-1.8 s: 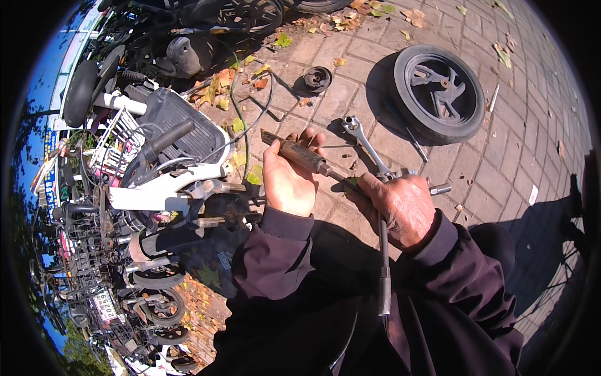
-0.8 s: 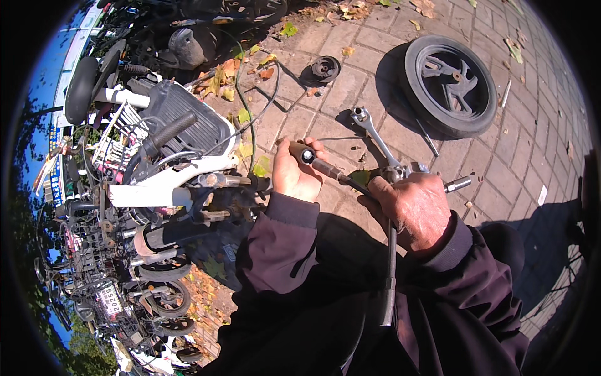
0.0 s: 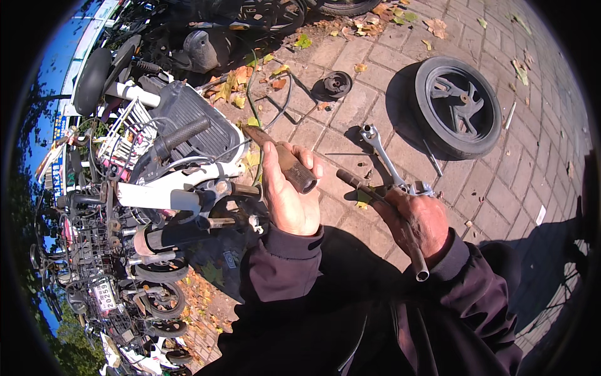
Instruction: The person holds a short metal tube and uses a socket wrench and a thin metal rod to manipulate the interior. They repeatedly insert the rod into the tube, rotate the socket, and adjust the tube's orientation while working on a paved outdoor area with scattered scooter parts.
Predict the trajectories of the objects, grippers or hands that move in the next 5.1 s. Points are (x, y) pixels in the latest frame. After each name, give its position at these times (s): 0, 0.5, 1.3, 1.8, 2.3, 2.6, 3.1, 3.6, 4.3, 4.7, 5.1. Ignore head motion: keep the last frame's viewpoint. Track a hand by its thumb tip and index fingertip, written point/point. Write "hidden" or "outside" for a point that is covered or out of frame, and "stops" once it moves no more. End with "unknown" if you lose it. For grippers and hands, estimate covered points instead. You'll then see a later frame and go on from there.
rusty slant-cut metal tube: (285, 162) (241, 145) (270, 152) (273, 151) (290, 152) (289, 153) (300, 156) (305, 157) (294, 144) (327, 144) (320, 149)
Y-shaped socket wrench: (394, 207) (400, 207) (382, 224) hidden hidden hidden hidden hidden (380, 240) stops
long silver bolt: (302, 172) (305, 177) (312, 181) (320, 185) (327, 190) (327, 193) (327, 198) (335, 200) (363, 166) (352, 166) (353, 163)
left hand: (267, 143)/(291, 147) (255, 145)/(270, 141) (254, 136)/(273, 138) (255, 134)/(278, 139) (270, 133)/(296, 144) (272, 132)/(293, 141) (287, 130)/(304, 142) (298, 128)/(308, 141) (303, 130)/(310, 132) (350, 167)/(358, 152) (360, 171)/(349, 154)
right hand: (380, 208)/(390, 209) (373, 193)/(371, 213) (383, 221)/(387, 217) (342, 187)/(341, 196) (326, 206)/(341, 211) (324, 215)/(344, 211) (333, 219)/(343, 212) (339, 220)/(344, 215) (371, 186)/(371, 196) (366, 187)/(357, 190) (363, 184)/(357, 183)

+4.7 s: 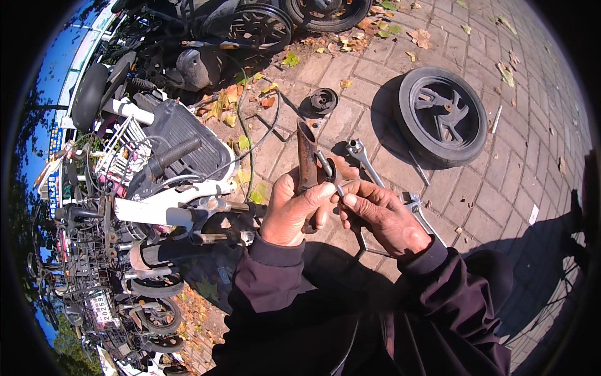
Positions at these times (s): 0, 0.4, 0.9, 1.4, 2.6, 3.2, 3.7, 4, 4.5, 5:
rusty slant-cut metal tube: (307, 162) (301, 166) (303, 168) (304, 168) (303, 184) (284, 193) (279, 183) (281, 181) (281, 176) (282, 174)
long silver bolt: (333, 180) (333, 178) (334, 178) (334, 180) (335, 202) (330, 213) (326, 209) (325, 205) (328, 201) (327, 199)
small metal wedge nut: (331, 171) (331, 177) (332, 175) (333, 180) (337, 202) (322, 208) (317, 201) (321, 200) (321, 195) (317, 190)
left hand: (329, 182)/(338, 167) (339, 185)/(329, 170) (334, 184)/(331, 170) (338, 189)/(334, 168) (338, 213)/(339, 188) (327, 227)/(329, 193) (327, 220)/(311, 182) (328, 218)/(315, 184) (329, 212)/(311, 174) (329, 206)/(311, 174)
right hand: (346, 200)/(339, 204) (343, 197)/(338, 197) (346, 204)/(337, 213) (340, 205)/(338, 198) (343, 210)/(356, 197) (341, 227)/(348, 211) (333, 230)/(346, 221) (333, 225)/(345, 215) (331, 223)/(347, 216) (333, 219)/(344, 211)

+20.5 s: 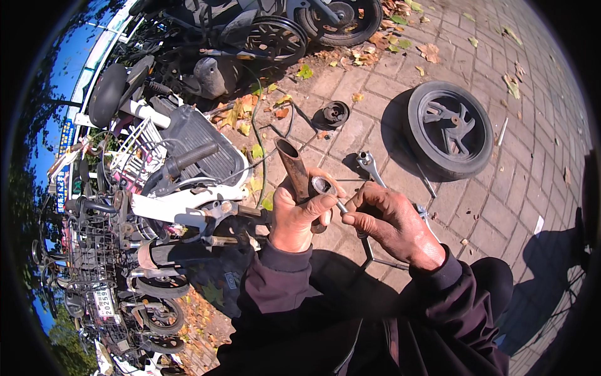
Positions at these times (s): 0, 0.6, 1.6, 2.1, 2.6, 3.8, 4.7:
rusty slant-cut metal tube: (296, 173) (295, 173) (292, 173) (294, 174) (293, 174) (327, 182) (351, 203)
small metal wedge nut: (322, 186) (319, 184) (317, 186) (320, 188) (319, 189) (340, 198) (375, 176)
left hand: (335, 199)/(321, 176) (329, 194)/(318, 175) (330, 196)/(317, 176) (335, 199)/(320, 177) (334, 201)/(319, 178) (350, 204)/(335, 182) (354, 200)/(358, 207)
right hand: (347, 221)/(355, 219) (344, 220)/(357, 218) (346, 217)/(353, 214) (344, 223)/(358, 220) (344, 223)/(350, 216) (358, 196)/(357, 187) (385, 173)/(381, 165)

